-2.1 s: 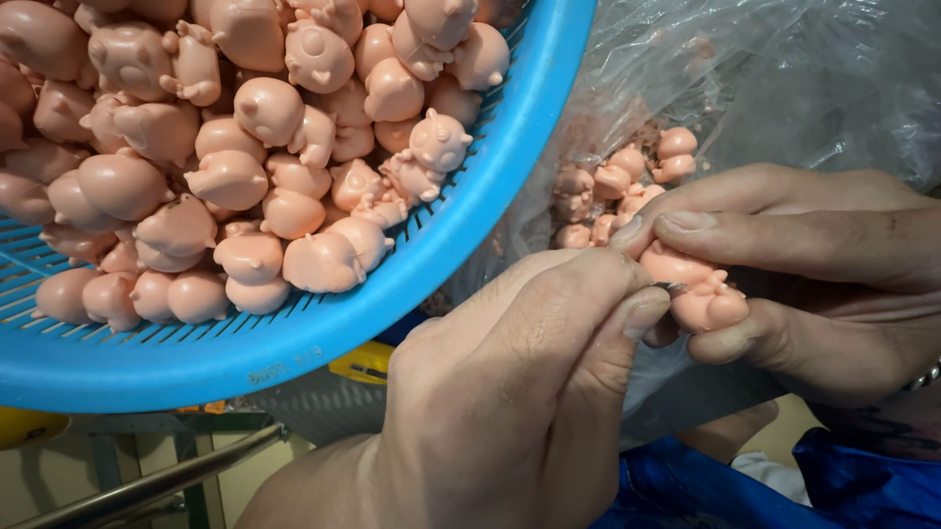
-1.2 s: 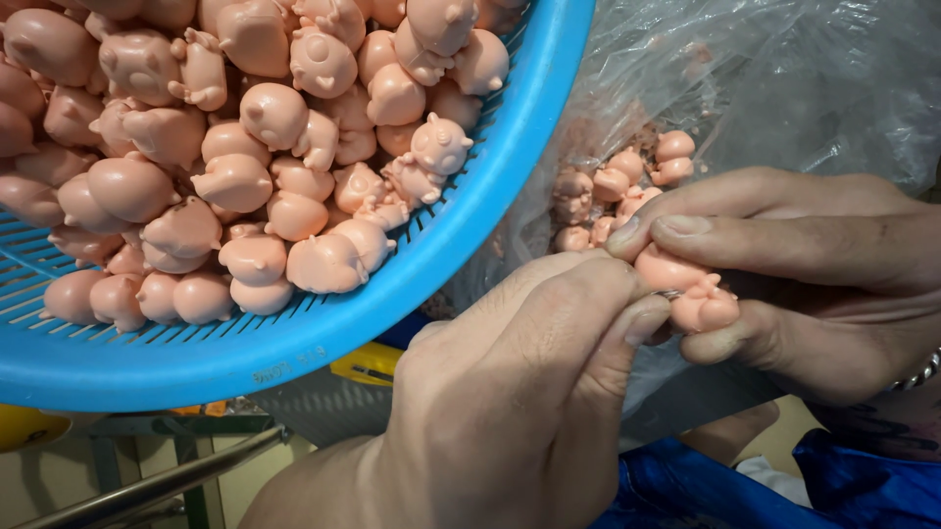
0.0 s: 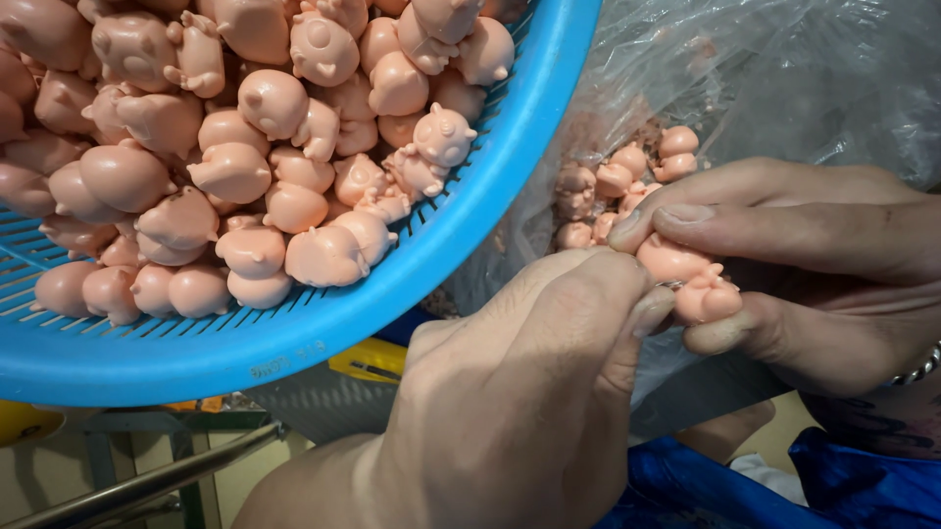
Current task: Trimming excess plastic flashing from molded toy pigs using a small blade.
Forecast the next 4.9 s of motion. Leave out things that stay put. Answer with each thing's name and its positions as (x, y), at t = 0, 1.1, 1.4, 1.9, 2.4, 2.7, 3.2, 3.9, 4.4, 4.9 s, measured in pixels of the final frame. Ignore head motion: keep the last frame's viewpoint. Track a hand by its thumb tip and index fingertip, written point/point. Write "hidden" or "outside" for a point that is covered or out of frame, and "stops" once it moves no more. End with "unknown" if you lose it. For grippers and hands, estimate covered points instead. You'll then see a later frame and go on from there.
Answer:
small metal blade: (666, 287) (682, 285) (692, 289) (707, 296) (725, 294) (727, 294) (732, 298) (734, 305) (713, 289) (684, 300)
pink plastic toy pig: (688, 278) (714, 263) (745, 250) (757, 245) (764, 244) (767, 244) (770, 246) (770, 270) (734, 265) (695, 220)
left hand: (650, 305)/(660, 278) (666, 339)/(661, 307) (692, 332)/(674, 298) (769, 304)/(775, 293) (776, 300)/(792, 297) (770, 303)/(795, 298) (774, 319)/(800, 313) (789, 325)/(791, 303) (687, 309)/(677, 275) (643, 339)/(636, 309)
right hand: (697, 327)/(674, 239) (729, 317)/(763, 217) (767, 320)/(800, 184) (767, 320)/(805, 200) (781, 317)/(814, 201) (786, 318)/(816, 200) (786, 315)/(821, 206) (787, 335)/(840, 241) (813, 303)/(721, 212) (756, 265)/(735, 235)

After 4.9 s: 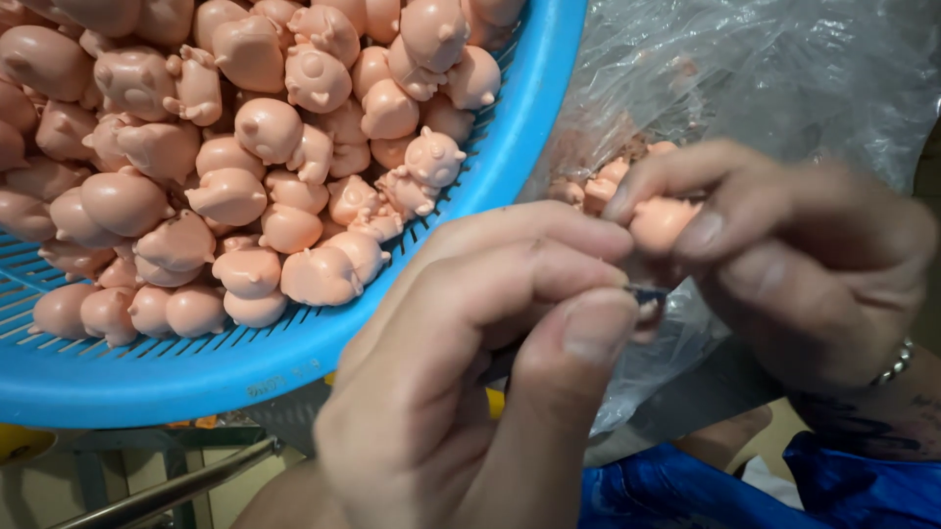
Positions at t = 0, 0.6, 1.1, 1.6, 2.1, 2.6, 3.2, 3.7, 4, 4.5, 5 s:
small metal blade: (645, 295) hidden hidden (574, 360) (595, 364) (603, 357) (602, 359) (607, 358) (610, 361) (609, 363) (611, 369)
pink plastic toy pig: hidden hidden hidden (641, 329) (654, 326) (647, 334) (635, 344) (631, 346) (632, 348) (642, 350) (639, 340)
left hand: (610, 332)/(604, 306) (545, 421)/(556, 401) (539, 404)/(548, 382) (543, 379)/(543, 350) (571, 386)/(569, 362) (582, 376)/(576, 357) (584, 371)/(573, 355) (602, 370)/(592, 359) (605, 376)/(601, 362) (594, 376)/(585, 359) (661, 441)/(648, 431)
right hand: (722, 267)/(701, 239) (666, 270)/(625, 187) (521, 129)/(495, 79) (664, 376)/(684, 280) (673, 380)/(627, 270) (631, 392)/(626, 280) (628, 385)/(614, 292) (619, 390)/(610, 294) (622, 396)/(608, 297) (636, 395)/(620, 299) (658, 404)/(609, 305)

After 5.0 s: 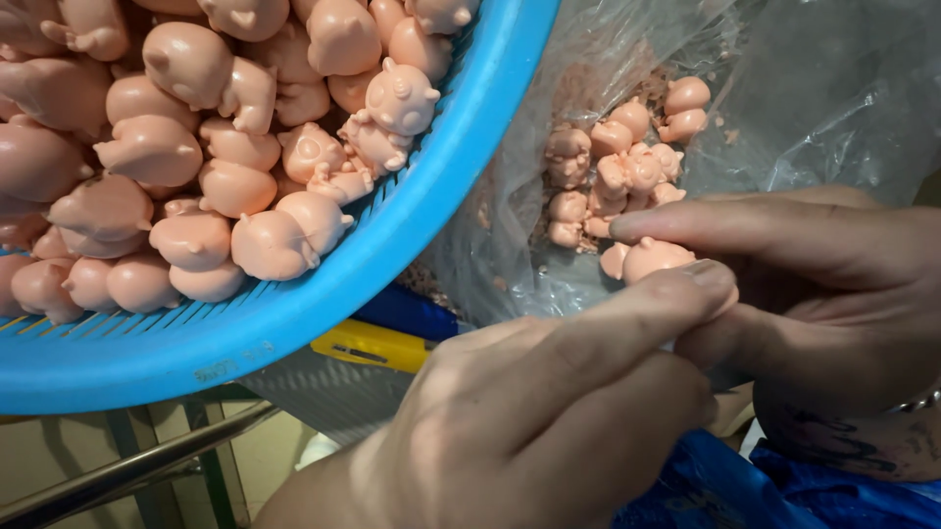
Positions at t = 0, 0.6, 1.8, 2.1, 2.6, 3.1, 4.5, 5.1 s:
small metal blade: (648, 289) (652, 298) (660, 331) (666, 338) (663, 340) (668, 343) (694, 325) (687, 293)
pink plastic toy pig: (672, 272) (692, 277) (708, 261) (707, 272) (705, 278) (705, 282) (704, 291) (702, 298)
left hand: (707, 380)/(689, 368) (622, 331)/(611, 305) (680, 347)/(675, 316) (685, 338)/(684, 316) (689, 348)/(697, 321) (702, 344)/(697, 315) (701, 326)/(707, 298) (687, 332)/(693, 299)
right hand: (691, 344)/(638, 231) (697, 345)/(669, 208) (713, 337)/(722, 204) (723, 335)/(730, 212) (714, 332)/(724, 221) (714, 332)/(721, 228) (702, 344)/(716, 245) (700, 355)/(716, 246)

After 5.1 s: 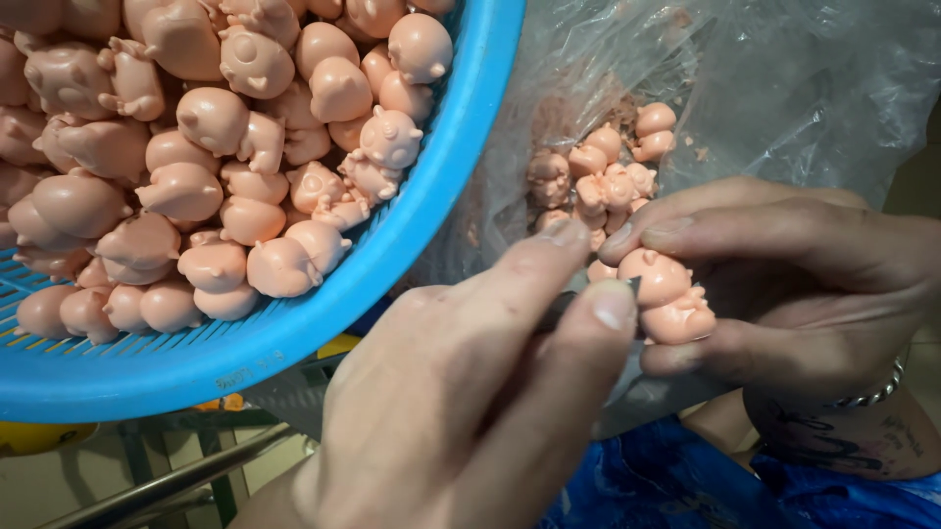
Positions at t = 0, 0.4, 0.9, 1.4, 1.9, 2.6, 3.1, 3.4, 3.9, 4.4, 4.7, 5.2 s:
small metal blade: (623, 288) (618, 315) (620, 283) (629, 279) (632, 286) (634, 277) (638, 271) (645, 269) (648, 271) (658, 273) (656, 271) (672, 282)
pink plastic toy pig: (666, 297) (677, 276) (671, 279) (671, 278) (674, 284) (681, 277) (682, 265) (683, 261) (683, 260) (686, 256) stops
left hand: (627, 323)/(627, 292) (596, 343)/(588, 311) (592, 310)/(600, 292) (599, 297)/(606, 292) (613, 309)/(616, 303) (605, 299)/(615, 294) (612, 291)/(617, 286) (615, 290)/(618, 282) (619, 294)/(625, 283) (629, 292)/(630, 285) (628, 292)/(630, 284) (643, 300)/(643, 283)
right hand: (670, 351)/(673, 247) (695, 346)/(689, 241) (722, 316)/(668, 238) (719, 305)/(654, 243) (719, 308)/(658, 252) (706, 289)/(657, 243) (726, 286)/(670, 226) (719, 282)/(671, 220) (708, 278)/(675, 221) (730, 281)/(675, 219) (736, 285)/(678, 217) (743, 275)/(680, 214)

